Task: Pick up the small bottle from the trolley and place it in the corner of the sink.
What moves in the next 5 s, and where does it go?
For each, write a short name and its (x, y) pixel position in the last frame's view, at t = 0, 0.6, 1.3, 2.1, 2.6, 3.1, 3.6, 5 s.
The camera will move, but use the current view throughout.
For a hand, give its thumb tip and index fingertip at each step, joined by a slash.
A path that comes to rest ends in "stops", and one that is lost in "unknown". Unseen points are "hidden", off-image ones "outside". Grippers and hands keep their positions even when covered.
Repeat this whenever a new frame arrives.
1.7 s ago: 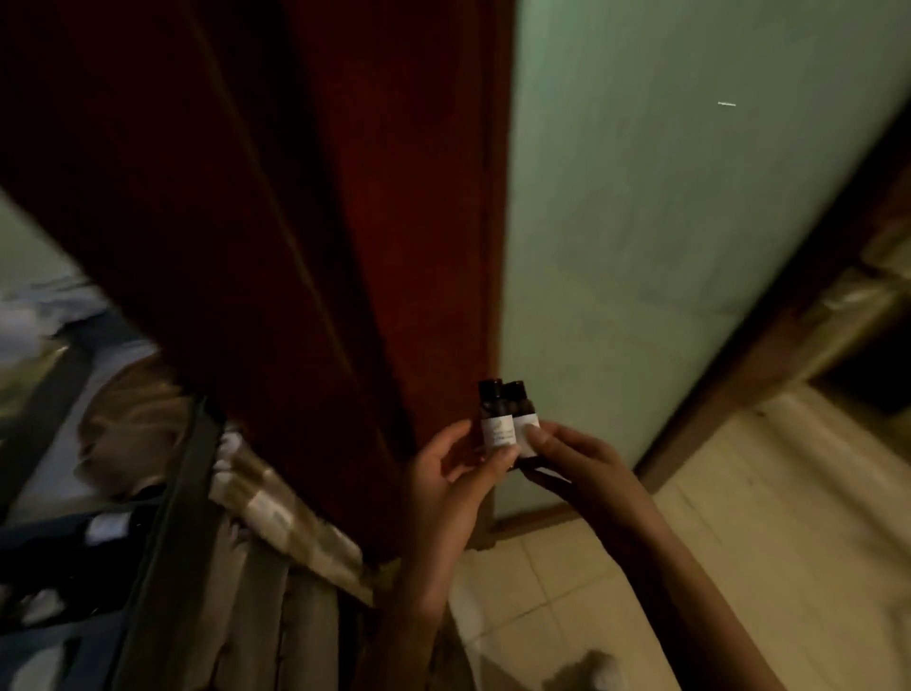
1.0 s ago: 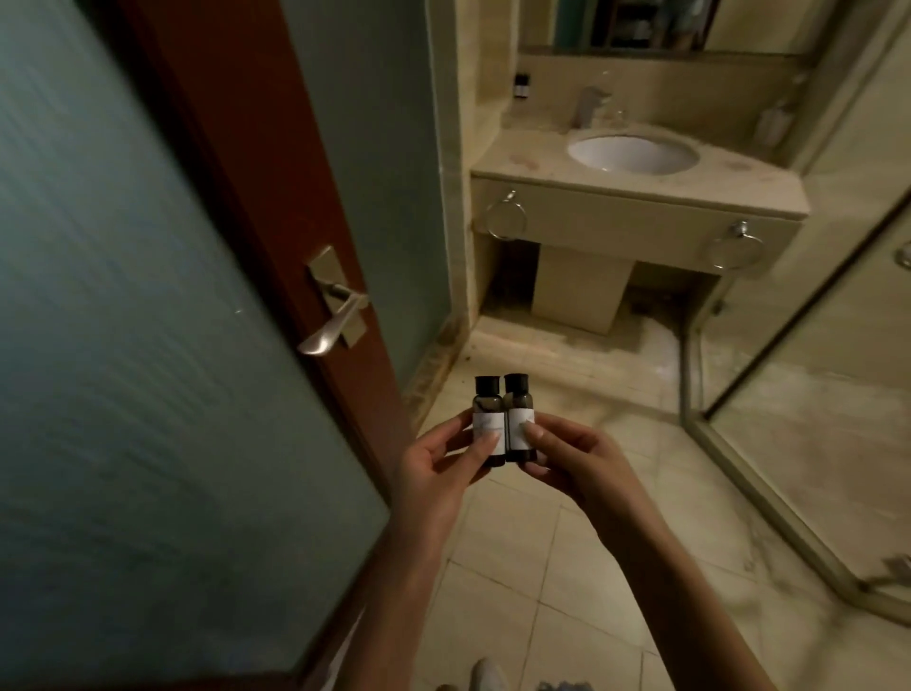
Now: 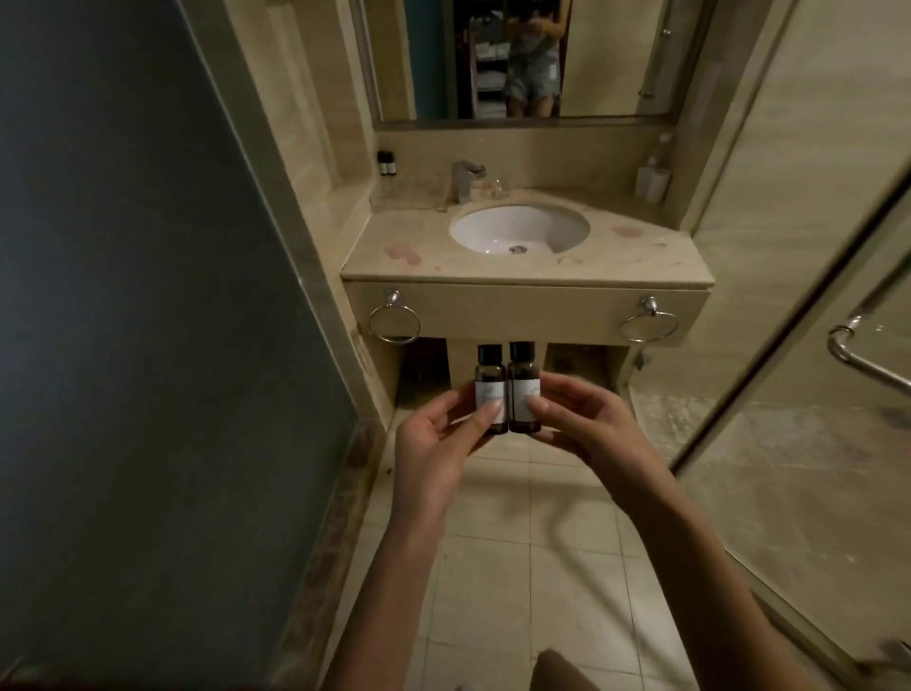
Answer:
small dark bottle with white label: (491, 390) (515, 233) (399, 181) (396, 148) (396, 167) (391, 170) (394, 174) (404, 162)
small dark bottle with white label: (524, 388) (533, 234) (412, 181) (405, 147) (404, 171) (402, 163) stops
left hand: (497, 408)/(483, 381) (517, 247)/(508, 234) (403, 192)/(397, 184) (399, 155)/(397, 153) (398, 172)/(398, 173) (394, 174)/(392, 176) (396, 181)/(392, 182) (405, 171)/(403, 166)
right hand: (531, 405)/(521, 378) (540, 242)/(528, 238) (414, 185)/(410, 187) (404, 148)/(402, 152) (403, 174)/(403, 176) (401, 168)/(403, 164) (401, 165)/(403, 161) (403, 169)/(404, 169)

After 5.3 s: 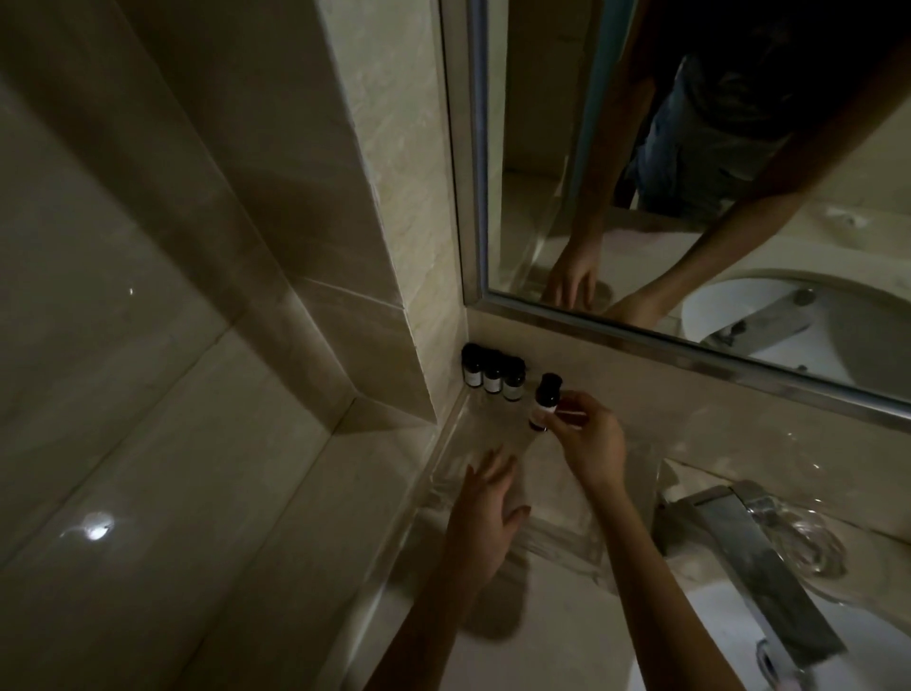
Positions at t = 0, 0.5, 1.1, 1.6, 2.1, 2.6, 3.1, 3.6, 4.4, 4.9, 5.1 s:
small dark bottle with white label: (545, 402) (533, 388) (535, 388) (535, 388) hidden hidden hidden hidden hidden hidden hidden
left hand: (528, 497)/(516, 442) (525, 494)/(513, 443) (505, 515)/(492, 462) outside/(375, 688) unknown
right hand: (537, 410)/(548, 398) (529, 400)/(539, 384) (542, 419)/(546, 410) (460, 678)/(450, 655) unknown

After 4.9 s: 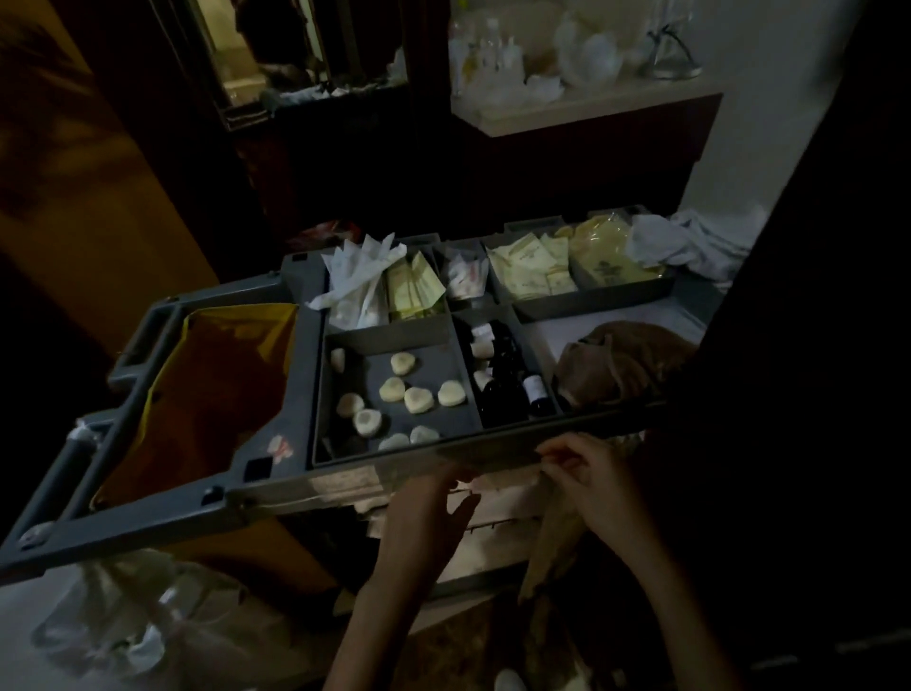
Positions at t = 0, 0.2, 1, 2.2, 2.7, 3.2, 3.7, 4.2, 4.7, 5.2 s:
small dark bottle with white label: (487, 349) (487, 349) (481, 338) (445, 327) (442, 332) (438, 334) (437, 338) (437, 315) (440, 346) (461, 384)
small dark bottle with white label: (485, 332) (485, 332) (485, 332) (485, 332) (485, 332) (483, 330) (497, 313) (460, 310) (466, 342) (485, 385)
left hand: (480, 492)/(481, 471) (477, 453)/(483, 438) (481, 341)/(493, 330) (450, 331)/(444, 315) (446, 335)/(439, 320) (442, 337)/(436, 322) (440, 337)/(434, 321) (445, 325)/(441, 307) (451, 347)/(451, 342) (447, 390)/(463, 372)
right hand: (545, 470)/(534, 456) (537, 425)/(528, 412) (535, 363)/(527, 351) (489, 367)/(493, 357) (490, 349)/(489, 337) (491, 342)/(482, 331) (488, 318)/(489, 306) (460, 317)/(457, 313) (471, 346)/(462, 344) (489, 392)/(486, 385)

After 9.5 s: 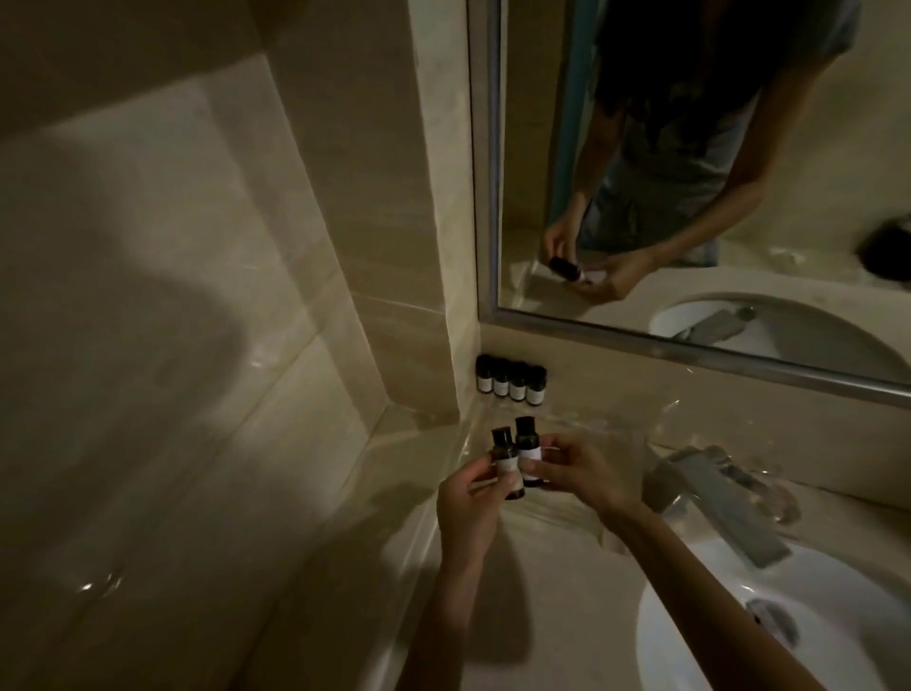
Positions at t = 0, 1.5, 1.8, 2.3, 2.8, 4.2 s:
small dark bottle with white label: (507, 463) (491, 414) (478, 394) (479, 390) stops
small dark bottle with white label: (528, 452) (515, 411) (502, 403) (502, 403) (493, 405) (474, 397)
left hand: (516, 476)/(510, 454) (496, 429)/(476, 418) (481, 420)/(481, 407) (477, 418)/(479, 402) (478, 425)/(478, 403) (479, 440)/(471, 417)
right hand: (522, 464)/(524, 452) (509, 432)/(514, 415) (494, 422)/(500, 406) (495, 423)/(500, 406) (488, 421)/(493, 406) (485, 413)/(486, 411)

